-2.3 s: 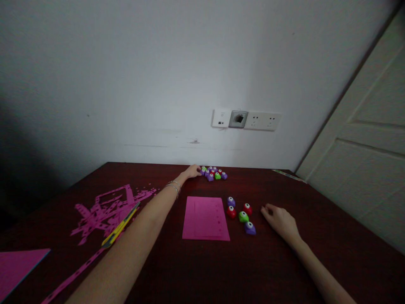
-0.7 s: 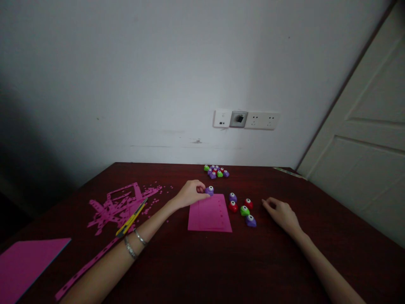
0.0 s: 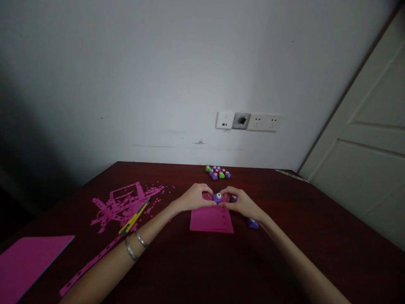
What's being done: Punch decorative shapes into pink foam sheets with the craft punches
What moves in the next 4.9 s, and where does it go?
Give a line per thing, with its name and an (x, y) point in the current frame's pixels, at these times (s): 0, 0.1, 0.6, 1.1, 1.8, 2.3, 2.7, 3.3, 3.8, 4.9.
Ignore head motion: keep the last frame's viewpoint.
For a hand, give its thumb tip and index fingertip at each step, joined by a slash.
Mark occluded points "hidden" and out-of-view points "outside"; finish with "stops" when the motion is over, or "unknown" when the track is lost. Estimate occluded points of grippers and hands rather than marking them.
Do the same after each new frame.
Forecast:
purple craft punch: (218, 198) (218, 198) (222, 197) (223, 199) (222, 193) (228, 196) (236, 222) (236, 221) stops
small pink sheet with punched shapes: (214, 215) (214, 215) (214, 215) (214, 215) (214, 215) (214, 215) (214, 215) (214, 206) (215, 206) (216, 199)
left hand: (216, 204)/(214, 199) (217, 204)/(215, 199) (217, 193)/(216, 200) (221, 198)/(225, 209) (221, 195)/(223, 202) (218, 193)/(220, 204) (205, 202)/(202, 198) (206, 208)/(203, 198) (203, 205)/(204, 197) (203, 196)/(201, 197)
right hand: (221, 204)/(219, 197) (221, 204)/(220, 199) (226, 202)/(222, 196) (228, 201)/(221, 197) (222, 197)/(229, 199) (229, 198)/(232, 202) (237, 226)/(238, 226) (238, 225)/(237, 226) (238, 226)/(237, 227) (234, 221)/(238, 226)

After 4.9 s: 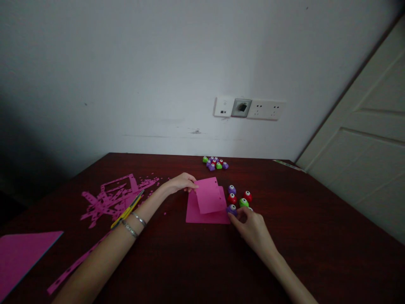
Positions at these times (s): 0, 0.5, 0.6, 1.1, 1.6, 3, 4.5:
purple craft punch: (232, 210) (231, 210) (230, 211) (229, 212) (226, 214) (222, 215) (221, 217)
left hand: (198, 188)/(197, 189) (198, 188)/(197, 189) (198, 189)/(197, 189) (200, 190)/(199, 190) (202, 191)/(201, 192) (211, 214)/(216, 195) (220, 197)/(212, 209)
right hand: (231, 213)/(235, 218) (229, 213)/(235, 220) (230, 213)/(234, 220) (227, 215)/(233, 222) (225, 217)/(230, 223) (226, 221)/(225, 222) (219, 207)/(233, 223)

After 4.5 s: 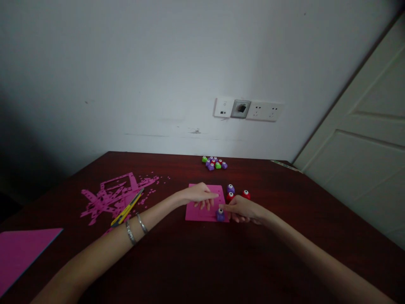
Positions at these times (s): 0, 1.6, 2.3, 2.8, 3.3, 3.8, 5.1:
purple craft punch: (221, 215) (221, 216) (220, 216) (221, 216) (220, 215) (220, 215) (257, 207)
left hand: (220, 196)/(213, 207) (229, 210)/(213, 219) (228, 211)/(213, 218) (211, 200)/(210, 198) (209, 207)/(211, 199) stops
right hand: (220, 205)/(233, 220) (217, 211)/(228, 218) (216, 210)/(226, 219) (218, 208)/(231, 221) (220, 210)/(229, 217) (218, 217)/(224, 221) (254, 207)/(262, 216)

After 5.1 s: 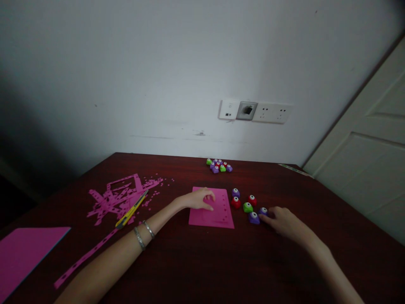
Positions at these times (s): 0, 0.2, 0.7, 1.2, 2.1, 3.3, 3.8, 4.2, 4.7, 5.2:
purple craft punch: (215, 170) (215, 170) (215, 170) (215, 170) (215, 168) (213, 184) (214, 186) (215, 187) (216, 190) (224, 193)
left hand: (214, 211)/(214, 203) (213, 211)/(215, 203) (213, 212)/(214, 203) (214, 203)/(214, 199) (217, 172)/(215, 170) (213, 189)/(210, 185) (214, 191)/(211, 187) (214, 192)/(211, 189) (217, 195)/(215, 191) (214, 197)/(225, 194)
right hand: (260, 214)/(268, 223) (260, 214)/(269, 224) (263, 192)/(267, 202) (262, 190)/(266, 198) (264, 189)/(267, 197) (264, 191)/(266, 197) (266, 189)/(267, 195) (235, 190)/(230, 188) (220, 200)/(217, 188) (221, 197)/(220, 191)

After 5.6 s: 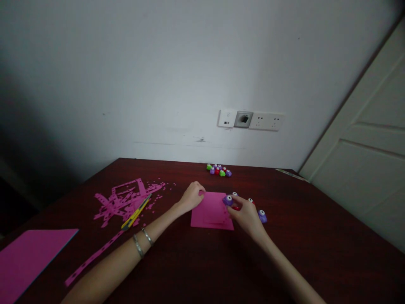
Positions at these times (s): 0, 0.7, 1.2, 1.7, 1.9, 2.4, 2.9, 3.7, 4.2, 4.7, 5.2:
purple craft punch: (228, 201) (228, 212) (226, 219) (228, 217) stops
small pink sheet with punched shapes: (215, 210) (214, 209) (215, 209) (214, 206) (211, 200) (214, 198) (215, 198) (215, 199) (215, 199) (215, 199) (216, 202)
left hand: (202, 195)/(207, 194) (208, 201)/(207, 196) (209, 201)/(207, 195) (206, 193)/(206, 192) (202, 187)/(203, 189) (203, 187)/(203, 189) (204, 188)/(204, 189) (204, 189)/(204, 189) stops
right hand: (228, 207)/(224, 198) (227, 215)/(227, 213) (227, 224)/(223, 218) (230, 221)/(227, 216) (229, 219)/(228, 216) (229, 217)/(231, 217) stops

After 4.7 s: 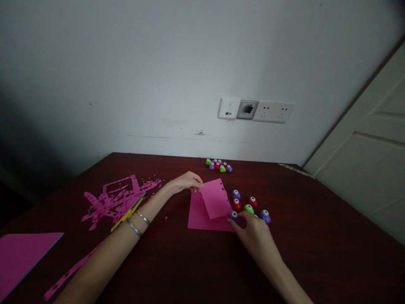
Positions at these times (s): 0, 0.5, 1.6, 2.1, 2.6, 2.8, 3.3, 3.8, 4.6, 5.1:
purple craft punch: (234, 217) (231, 219) (222, 220) (222, 221) (221, 221) (219, 222) stops
small pink sheet with punched shapes: (215, 198) (216, 202) (215, 206) stops
left hand: (203, 187)/(203, 188) (204, 190)/(204, 190) (206, 191)/(206, 190) (210, 222)/(215, 196) (208, 223)/(215, 197) (206, 224)/(216, 193) (208, 220)/(216, 188) (215, 199)/(210, 209) (226, 221)/(211, 227) (224, 221)/(210, 224)
right hand: (231, 218)/(234, 220) (229, 220)/(232, 222) (220, 227)/(225, 224) (225, 230)/(224, 225) (225, 228)/(227, 230) (223, 228)/(226, 231) (225, 226)/(226, 224) (219, 213)/(233, 233) (215, 218)/(228, 231) unknown

